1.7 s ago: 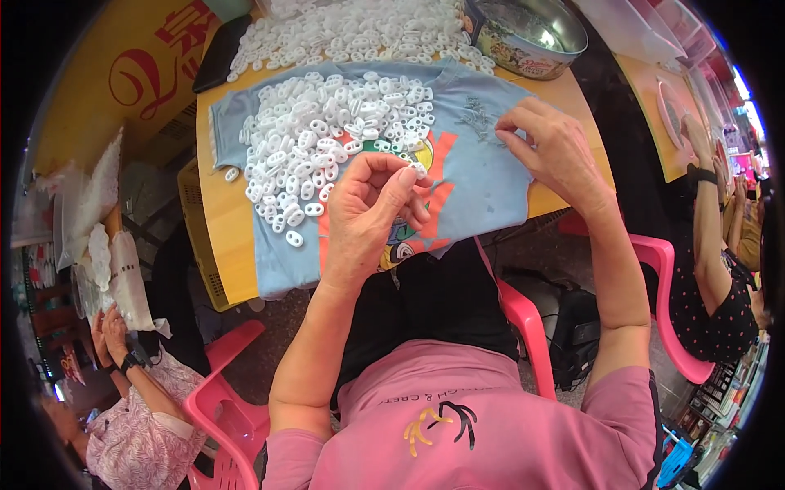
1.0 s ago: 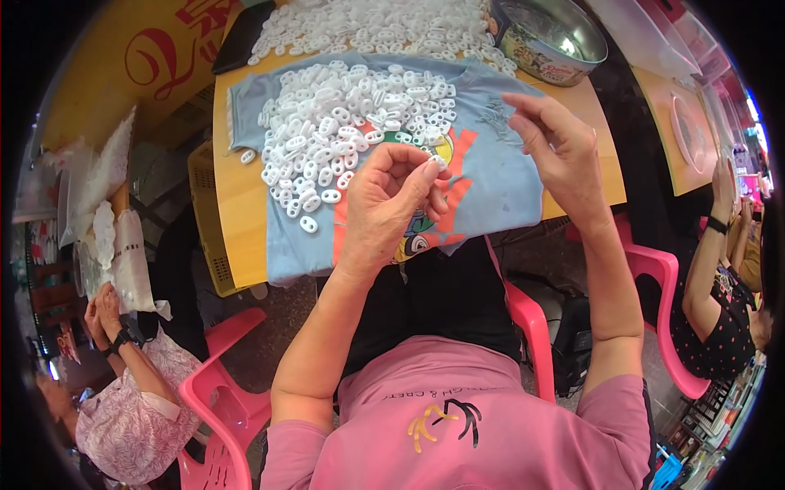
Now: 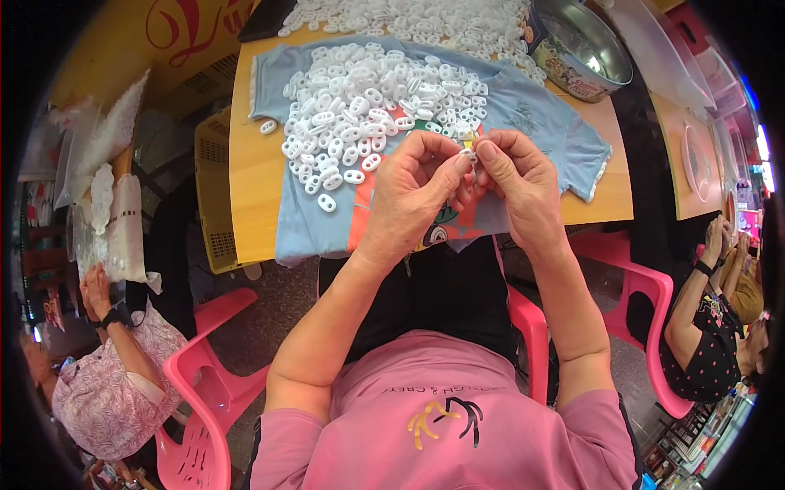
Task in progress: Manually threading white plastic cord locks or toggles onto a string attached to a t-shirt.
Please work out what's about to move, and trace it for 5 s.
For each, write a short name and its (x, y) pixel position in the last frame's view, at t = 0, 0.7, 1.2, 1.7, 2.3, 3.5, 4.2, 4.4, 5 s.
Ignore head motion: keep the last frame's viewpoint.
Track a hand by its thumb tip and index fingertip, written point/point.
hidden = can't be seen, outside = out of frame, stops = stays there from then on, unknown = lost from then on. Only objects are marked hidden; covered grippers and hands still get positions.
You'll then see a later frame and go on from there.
white plastic cord lock insert: (467, 154) (459, 148) (467, 151) (464, 158) (466, 157) (386, 140) (440, 153) (450, 151) (451, 151)
white oval cord lock shell: hidden hidden hidden hidden hidden (439, 105) (466, 129) (472, 134) (470, 143)
left hand: (466, 159)/(461, 153) (458, 152)/(454, 150) (461, 155)/(456, 153) (460, 164)/(458, 162) (465, 164)/(461, 161) (381, 146)/(380, 143) (439, 161)/(437, 151) (444, 162)/(440, 153) (450, 162)/(440, 158)
right hand: (486, 145)/(476, 144) (477, 146)/(466, 144) (487, 152)/(485, 136) (475, 162)/(483, 161) (480, 162)/(493, 161) (447, 109)/(442, 97) (482, 134)/(465, 118) (490, 144)/(474, 121) (481, 154)/(472, 128)

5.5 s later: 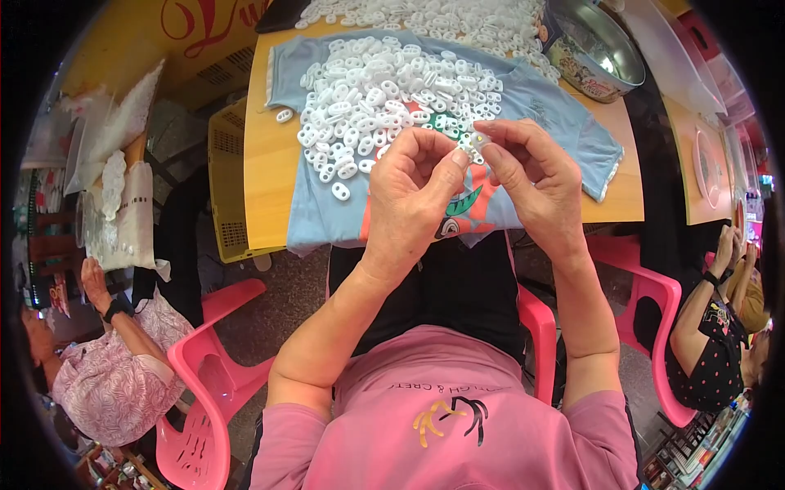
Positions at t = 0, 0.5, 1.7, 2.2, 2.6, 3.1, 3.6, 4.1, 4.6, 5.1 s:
white oval cord lock shell: (478, 141) (477, 144) (456, 174) (454, 189) (239, 130) hidden hidden hidden hidden hidden
white plastic cord lock insert: hidden hidden hidden hidden hidden hidden hidden hidden (412, 126) (445, 127)
left hand: (463, 154)/(456, 153) (463, 154)/(458, 152) (450, 179)/(486, 147) (456, 203)/(493, 190) (253, 126)/(260, 105) (228, 153)/(211, 134) (418, 197)/(427, 181) (420, 180)/(427, 167) (394, 141)/(402, 128) (436, 137)/(437, 127)
right hand: (490, 151)/(483, 126) (487, 155)/(477, 130) (476, 179)/(466, 108) (470, 197)/(481, 108) (489, 170)/(476, 138) (489, 167)/(487, 154) (442, 132)/(437, 118) (433, 126)/(433, 116) (431, 129)/(431, 121) (457, 130)/(464, 131)

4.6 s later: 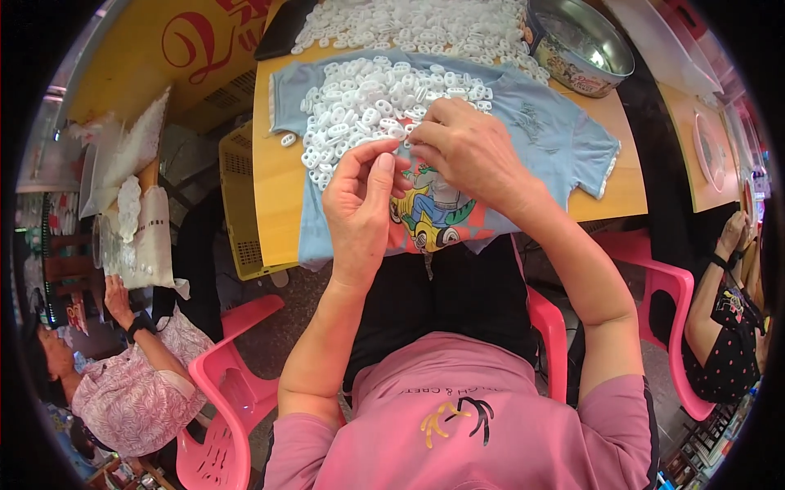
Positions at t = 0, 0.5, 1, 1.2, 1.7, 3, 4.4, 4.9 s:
white plastic cord lock insert: (407, 142) (436, 141) (468, 166) (462, 165) (460, 171) (461, 161) (453, 159) (460, 160)
left hand: (389, 158)/(396, 146) (428, 152)/(429, 141) (463, 170)/(461, 164) (460, 170)/(458, 163) (456, 176)/(455, 167) (456, 168)/(457, 161) (455, 168)/(452, 160) (459, 168)/(457, 165)
right hand: (425, 144)/(425, 135) (448, 142)/(456, 142) (486, 173)/(488, 167) (535, 157)/(536, 147) (569, 127)/(571, 120) (488, 159)/(478, 150) (466, 160)/(461, 157) (490, 155)/(485, 140)

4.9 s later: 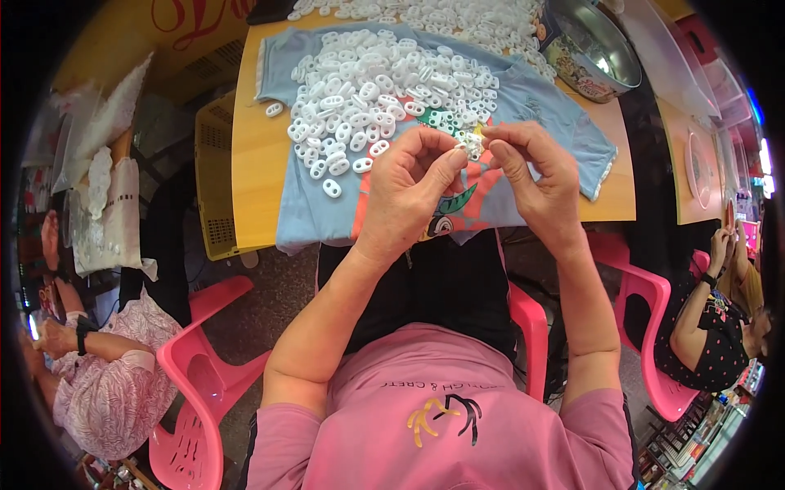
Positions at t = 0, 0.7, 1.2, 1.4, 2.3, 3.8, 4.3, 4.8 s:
white plastic cord lock insert: (464, 147) (464, 155) (458, 150) (461, 159) (460, 154) (457, 142) (458, 141) (448, 138)
white oval cord lock shell: hidden hidden hidden hidden (475, 127) (476, 137) (472, 137) (458, 137)
left hand: (463, 155)/(459, 151) (464, 162)/(459, 157) (460, 159)/(453, 154) (463, 165)/(455, 160) (460, 163)/(460, 151) (452, 147)/(451, 146) (451, 146)/(450, 145) (444, 144)/(443, 143)
right hand: (496, 146)/(492, 129) (482, 158)/(482, 151) (475, 139)/(474, 131) (454, 110)/(449, 99) (487, 126)/(471, 111) (490, 143)/(475, 121) (483, 144)/(473, 122) (467, 148)/(458, 121)

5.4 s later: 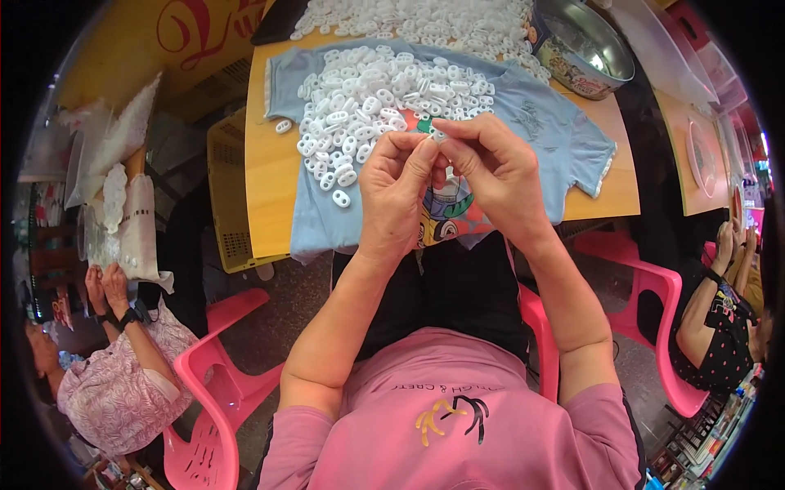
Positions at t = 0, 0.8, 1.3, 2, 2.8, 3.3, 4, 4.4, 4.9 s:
white oval cord lock shell: (438, 136) (434, 192) (305, 140) hidden hidden hidden hidden hidden hidden
white plastic cord lock insert: hidden hidden hidden hidden (461, 150) (486, 155) (489, 166) (490, 178) (454, 154)
left hand: (428, 144)/(431, 144) (428, 206)/(469, 190) (314, 142)/(320, 111) (240, 171)/(225, 146) (455, 162)/(456, 148) (478, 171)/(484, 154) (477, 179)/(488, 164) (477, 186)/(491, 167) (447, 162)/(451, 148)
right hand: (451, 147)/(440, 125) (457, 198)/(460, 105) (480, 158)/(466, 112) (481, 158)/(478, 149) (476, 152)/(469, 146) (497, 163)/(487, 159) (501, 177)/(492, 170) (502, 187)/(491, 185) (560, 124)/(561, 115)

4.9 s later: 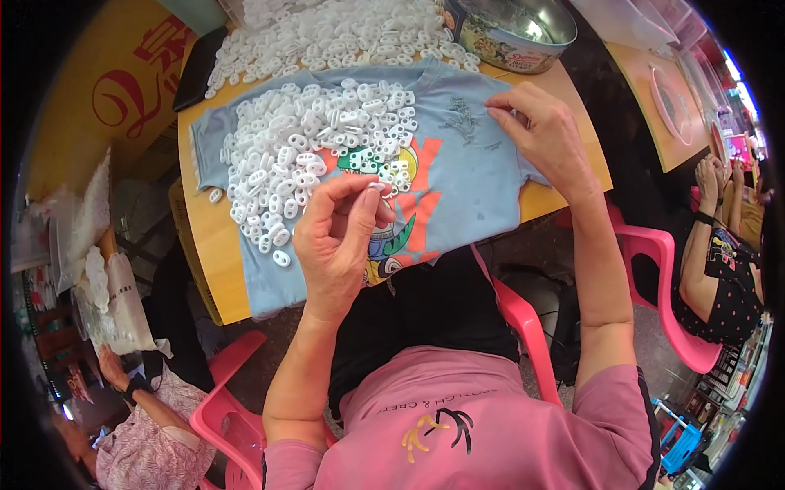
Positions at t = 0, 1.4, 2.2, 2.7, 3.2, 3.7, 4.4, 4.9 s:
right hand: (500, 111)/(500, 100) (495, 137)/(496, 125) (393, 168)/(386, 169) (397, 162)/(387, 168) (384, 175)/(384, 175) (382, 170)/(374, 168) (381, 182)/(388, 176) (386, 176)/(396, 170)

